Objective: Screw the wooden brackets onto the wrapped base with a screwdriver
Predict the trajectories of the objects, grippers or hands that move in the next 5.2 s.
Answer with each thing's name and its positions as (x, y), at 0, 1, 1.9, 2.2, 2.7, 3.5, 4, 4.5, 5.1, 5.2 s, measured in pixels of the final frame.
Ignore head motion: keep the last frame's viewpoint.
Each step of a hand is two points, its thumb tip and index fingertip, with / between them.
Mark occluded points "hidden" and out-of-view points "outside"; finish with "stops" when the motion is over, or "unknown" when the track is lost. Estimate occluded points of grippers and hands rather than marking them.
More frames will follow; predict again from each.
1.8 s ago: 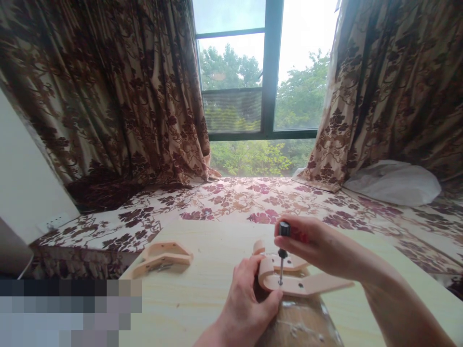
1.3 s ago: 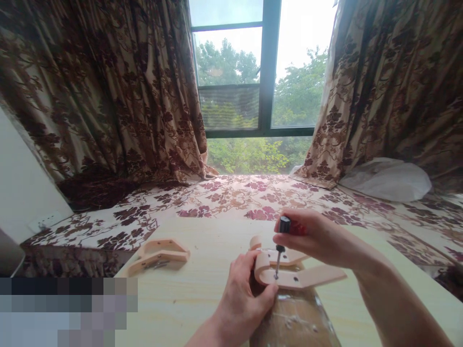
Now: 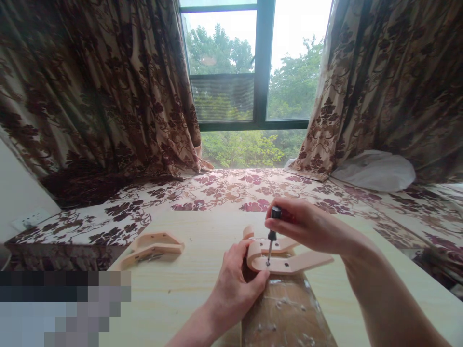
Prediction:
right hand: (268, 224)/(278, 229) (280, 239)/(271, 245) (282, 244)/(282, 240) (281, 249)/(286, 244) (288, 250)/(279, 243) (287, 238)/(281, 247) (283, 240)/(265, 235) (276, 238)/(269, 228) (282, 239)/(270, 232) (280, 237)/(274, 235)

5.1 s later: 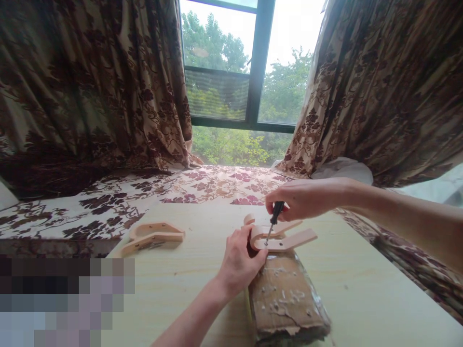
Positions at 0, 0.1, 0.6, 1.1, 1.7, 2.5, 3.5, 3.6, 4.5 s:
right hand: (283, 220)/(271, 216) (281, 219)/(275, 219) (275, 215)/(273, 219) (263, 206)/(266, 208) (266, 205)/(272, 212) (264, 200)/(269, 209) (262, 202)/(268, 212) (260, 203)/(267, 213) (269, 208)/(273, 212)

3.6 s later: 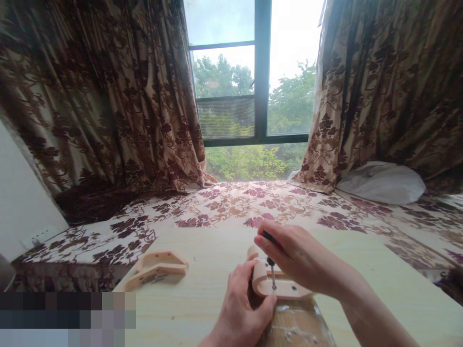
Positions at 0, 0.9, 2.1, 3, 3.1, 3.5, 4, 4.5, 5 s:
black-handled screwdriver: (271, 259) (279, 255) (277, 255) (275, 255) (277, 256) (276, 256) (278, 255) stops
right hand: (258, 238)/(268, 249) (271, 242)/(277, 246) (270, 243)/(279, 248) (270, 247)/(273, 248) (273, 247)/(270, 245) (269, 247)/(272, 249) (271, 239)/(270, 240) (274, 240)/(277, 242) (271, 239)/(278, 244)

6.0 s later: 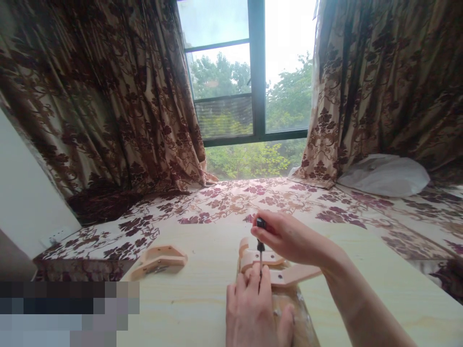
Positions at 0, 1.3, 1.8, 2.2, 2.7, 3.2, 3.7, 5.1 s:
black-handled screwdriver: (260, 246) (261, 256) (259, 257) (259, 257) (259, 259) (258, 259) (258, 257) (257, 251)
right hand: (254, 231)/(259, 236) (257, 244)/(261, 247) (255, 246)/(259, 252) (255, 247)/(256, 247) (256, 251)/(256, 253) (254, 250)/(259, 253) (252, 246)/(260, 250) (251, 241)/(261, 242)

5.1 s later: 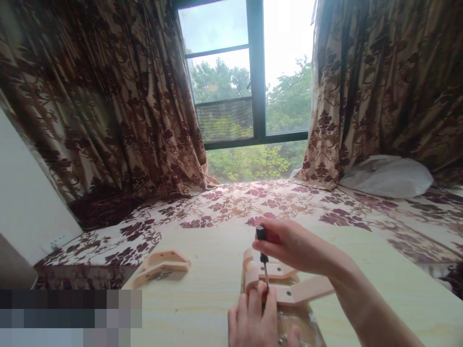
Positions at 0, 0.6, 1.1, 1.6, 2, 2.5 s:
right hand: (258, 246)/(267, 248) (259, 250)/(265, 250) (260, 247)/(267, 252) (258, 248)/(270, 252) (255, 253)/(267, 259) (255, 249)/(268, 253)

